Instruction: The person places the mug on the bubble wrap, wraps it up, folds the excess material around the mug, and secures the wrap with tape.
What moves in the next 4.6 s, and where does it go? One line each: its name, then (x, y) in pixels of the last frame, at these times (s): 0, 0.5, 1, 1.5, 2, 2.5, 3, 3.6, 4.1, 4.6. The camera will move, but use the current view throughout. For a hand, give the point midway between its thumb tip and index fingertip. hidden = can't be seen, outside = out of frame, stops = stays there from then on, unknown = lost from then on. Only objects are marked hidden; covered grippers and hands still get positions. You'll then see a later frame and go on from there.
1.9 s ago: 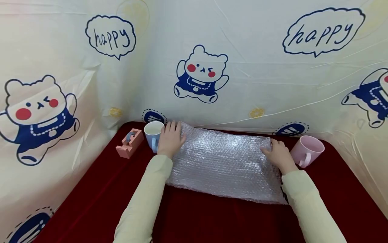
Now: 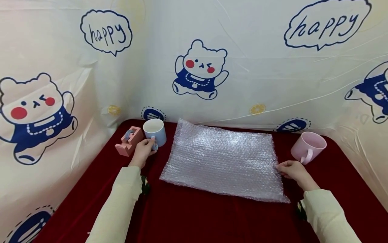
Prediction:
light blue mug: (155, 133) (155, 133) (154, 134) (152, 130) (161, 122) (188, 126) (211, 138) (222, 147) (224, 149) (224, 149)
left hand: (148, 140) (148, 140) (146, 140) (142, 137) (149, 131) (173, 135) (195, 147) (205, 155) stops

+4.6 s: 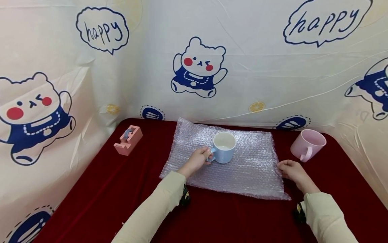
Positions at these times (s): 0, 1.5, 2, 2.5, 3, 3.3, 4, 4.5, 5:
left hand: (206, 154) (166, 132) (167, 143) (168, 144) (169, 142) (171, 140) stops

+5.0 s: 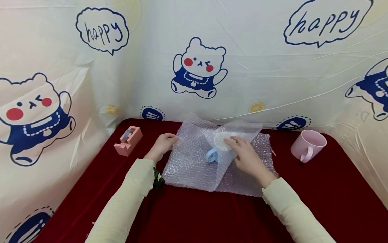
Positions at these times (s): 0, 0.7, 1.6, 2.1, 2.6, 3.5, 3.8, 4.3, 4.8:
left hand: (171, 138) (173, 136) (182, 132) (196, 132) (211, 136) (219, 139) (216, 136) stops
right hand: (227, 147) (219, 153) (222, 159) (223, 159) (222, 158) (221, 158) (221, 157) (223, 160) (223, 159)

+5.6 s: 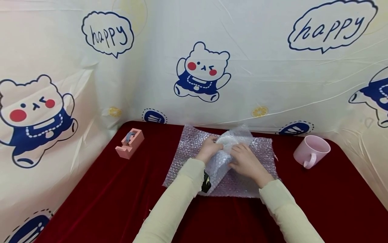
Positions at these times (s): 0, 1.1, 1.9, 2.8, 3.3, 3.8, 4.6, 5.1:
right hand: (222, 161) (241, 149) (238, 141) (235, 137) (233, 133) unknown

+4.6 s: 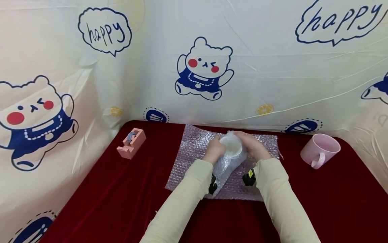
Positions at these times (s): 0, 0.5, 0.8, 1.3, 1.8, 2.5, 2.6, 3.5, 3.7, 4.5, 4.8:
left hand: (215, 143) (216, 144) (218, 143) (210, 149) (199, 169) (200, 168) (199, 167) (205, 156) (207, 154) (212, 152) (212, 150)

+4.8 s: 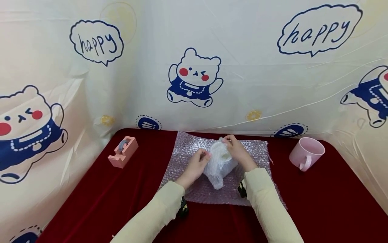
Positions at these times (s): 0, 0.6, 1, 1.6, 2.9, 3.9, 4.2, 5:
left hand: (204, 156) (203, 155) (205, 149) (208, 150) (208, 147) (129, 137) (105, 148) (107, 152)

